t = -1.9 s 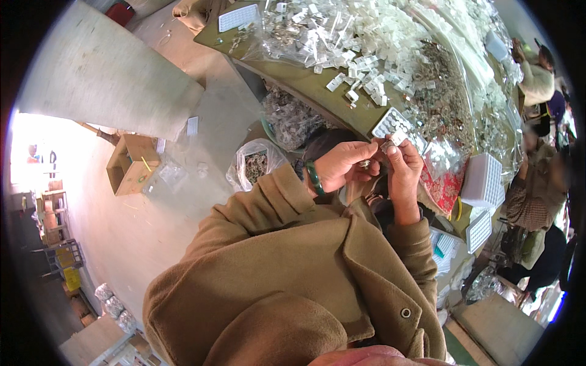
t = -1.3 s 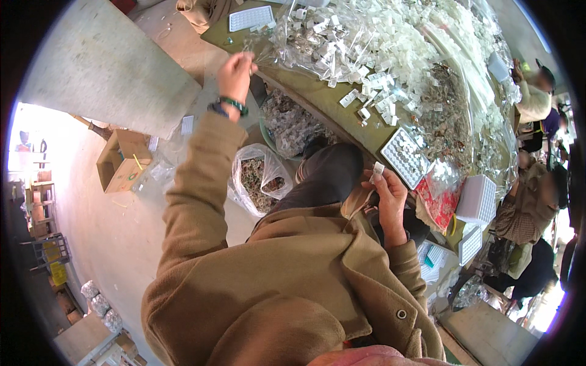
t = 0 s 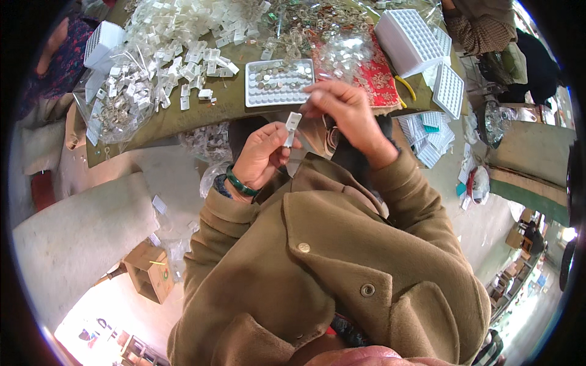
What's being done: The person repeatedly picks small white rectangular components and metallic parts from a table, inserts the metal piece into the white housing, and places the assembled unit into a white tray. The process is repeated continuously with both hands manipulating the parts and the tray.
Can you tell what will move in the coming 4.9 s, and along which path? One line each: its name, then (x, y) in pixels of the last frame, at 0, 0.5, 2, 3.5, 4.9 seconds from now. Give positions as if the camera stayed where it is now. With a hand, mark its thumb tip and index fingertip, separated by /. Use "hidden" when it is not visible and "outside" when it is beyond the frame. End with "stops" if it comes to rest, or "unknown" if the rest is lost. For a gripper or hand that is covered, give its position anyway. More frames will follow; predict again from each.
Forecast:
small white hinged plastic housing: (292, 124) (288, 108) (208, 75) (186, 49) (219, 90)
small circuit board with wire lights: hidden hidden (271, 19) (284, 9) (245, 75)
left hand: (281, 128)/(291, 131) (281, 108)/(292, 104) (231, 64)/(233, 60) (203, 33)/(219, 30) (214, 71)/(230, 63)
right hand: (314, 93)/(305, 91) (311, 33)/(311, 27) (276, 16)/(265, 10) (290, 13)/(285, 4) (264, 76)/(255, 67)

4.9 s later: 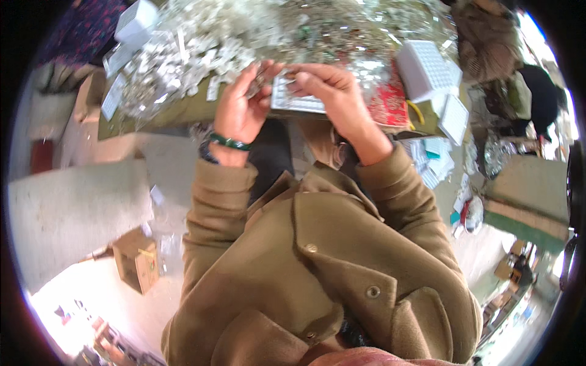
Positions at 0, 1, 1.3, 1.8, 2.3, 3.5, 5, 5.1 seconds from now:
small white hinged plastic housing: (252, 87) (324, 134) (296, 118) (292, 109) (299, 124) (314, 107) (284, 98) (284, 98)
small circuit board with wire lights: (279, 78) (345, 125) (323, 126) (320, 113) (325, 104) (313, 137) (297, 115) (297, 115)
left hand: (250, 68)/(265, 64) (339, 132)/(338, 128) (318, 118)/(319, 118) (312, 109)/(312, 110) (320, 124)/(319, 122) (305, 116)/(307, 104) (288, 107)/(292, 104) (288, 106)/(291, 104)
right hand: (298, 81)/(290, 72) (356, 122)/(353, 115) (330, 116)/(331, 115) (327, 110)/(328, 108) (328, 106)/(328, 102) (320, 120)/(320, 119) (301, 121)/(300, 104) (301, 122)/(300, 103)

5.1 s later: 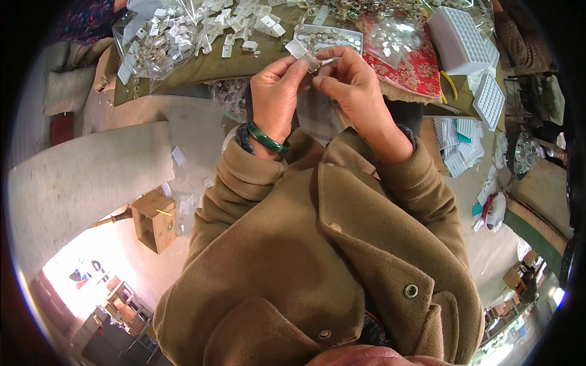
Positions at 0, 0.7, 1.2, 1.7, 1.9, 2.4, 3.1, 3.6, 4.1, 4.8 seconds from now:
small white hinged plastic housing: (301, 53) (296, 55) (294, 62) (303, 81) (310, 77) (307, 68) (320, 65) (324, 72) (324, 70) (330, 68)
small circuit board with wire lights: (315, 71) (334, 58) (317, 77) (310, 94) (316, 94) (320, 87) (326, 88) (333, 92) (337, 102) (336, 95)
silver button battery: hidden hidden hidden hidden hidden (321, 51) (320, 73) (327, 80) (326, 81) hidden
left hand: (305, 61)/(310, 59) (288, 60)/(300, 53) (289, 68)/(301, 67) (303, 88)/(311, 84) (308, 87)/(315, 82) (304, 80)/(311, 76) (317, 82)/(324, 75) (318, 84)/(324, 79) (319, 79)/(327, 80) (325, 82)/(333, 76)
right hand: (319, 78)/(319, 59) (321, 62)/(326, 48) (329, 70)/(332, 56) (333, 46)/(335, 42) (330, 51)/(335, 45) (325, 49)/(325, 46) (326, 76)/(328, 68) (335, 82)/(330, 76) (354, 53)/(354, 52) (339, 77)/(334, 70)

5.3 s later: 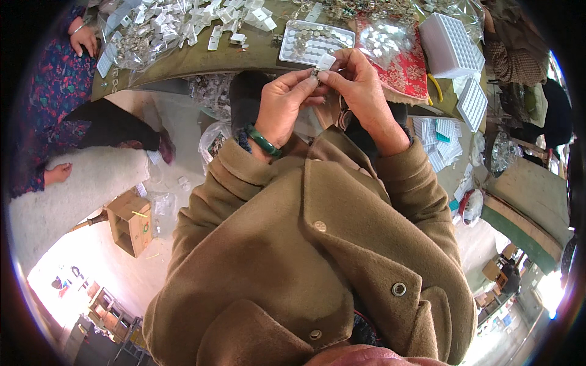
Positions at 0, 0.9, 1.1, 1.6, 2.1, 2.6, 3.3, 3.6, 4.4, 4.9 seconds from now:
small white hinged plastic housing: (324, 65) (315, 79) (311, 78) (326, 68) (328, 67) (337, 62) (297, 53) (296, 53) (329, 60) (331, 61)
small circuit board with wire lights: (320, 84) (322, 105) (319, 101) (328, 88) (335, 92) (339, 94) (316, 89) (316, 86) (312, 106) (322, 84)
left hand: (311, 78)/(318, 71) (301, 78)/(309, 78) (297, 73)/(303, 74) (305, 65)/(323, 70) (316, 66)/(322, 67) (319, 69)/(326, 70) (291, 57)/(302, 60) (294, 58)/(301, 62) (312, 64)/(325, 71) (317, 68)/(325, 72)
right hand: (322, 68)/(332, 66) (318, 68)/(305, 69) (320, 80)/(302, 67) (328, 70)/(314, 64) (332, 74)/(316, 60) (335, 63)/(315, 62) (340, 81)/(329, 69) (333, 86)/(326, 83) (350, 65)/(338, 65) (327, 67)/(318, 60)

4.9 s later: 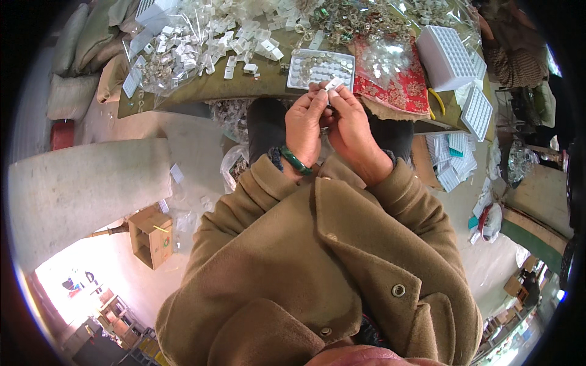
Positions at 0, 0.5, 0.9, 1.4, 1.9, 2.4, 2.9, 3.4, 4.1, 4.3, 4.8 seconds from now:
small white hinged plastic housing: (332, 86) (324, 87) (289, 69) (292, 65) (272, 87) (187, 110) hidden hidden (218, 99) (232, 76) (262, 52)
small circuit board with wire lights: (326, 108) (325, 109) (292, 108) (296, 100) (274, 108) hidden hidden hidden hidden hidden hidden
small circuit board with wire lights: hidden hidden hidden hidden hidden hidden hidden (306, 61) (300, 30) stops
left hand: (320, 93)/(328, 96) (326, 93)/(317, 85) (276, 76)/(295, 75) (278, 75)/(295, 69) (266, 99)/(273, 94) (193, 120)/(199, 111) (137, 75)/(140, 72) (134, 74)/(137, 70) (213, 95)/(225, 87) (251, 62)/(259, 57) (289, 39)/(290, 39)
right hand: (330, 91)/(321, 85) (334, 86)/(320, 81) (335, 76)/(323, 65) (328, 72)/(327, 63) (320, 84)/(315, 90) (265, 109)/(263, 107) (343, 90)/(338, 89) (301, 43)/(299, 40) (301, 26)/(302, 22) (300, 22)/(301, 24) (319, 38)/(319, 32)

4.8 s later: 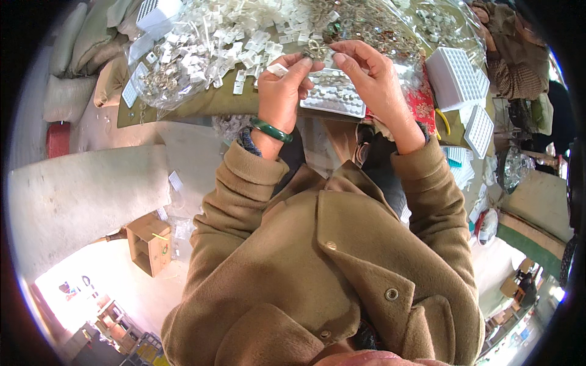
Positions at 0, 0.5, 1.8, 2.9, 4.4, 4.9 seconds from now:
small white hinged plastic housing: (277, 70) (308, 64) (333, 103) (321, 90) (328, 76) (367, 52)
small circuit board with wire lights: (316, 51) (350, 67) (364, 70) (346, 83) (385, 83) (430, 93)
small circuit board with wire lights: hidden (341, 101) (352, 102) (342, 84) (353, 66) (381, 62)
left hand: (307, 59)/(306, 57) (337, 62)/(342, 66) (352, 95)/(351, 95) (339, 89)/(334, 83) (355, 72)/(349, 72) (386, 60)/(382, 54)
right hand: (338, 60)/(337, 52) (363, 65)/(355, 63) (376, 63)/(370, 64) (356, 88)/(357, 77) (389, 86)/(386, 81) (433, 98)/(431, 96)

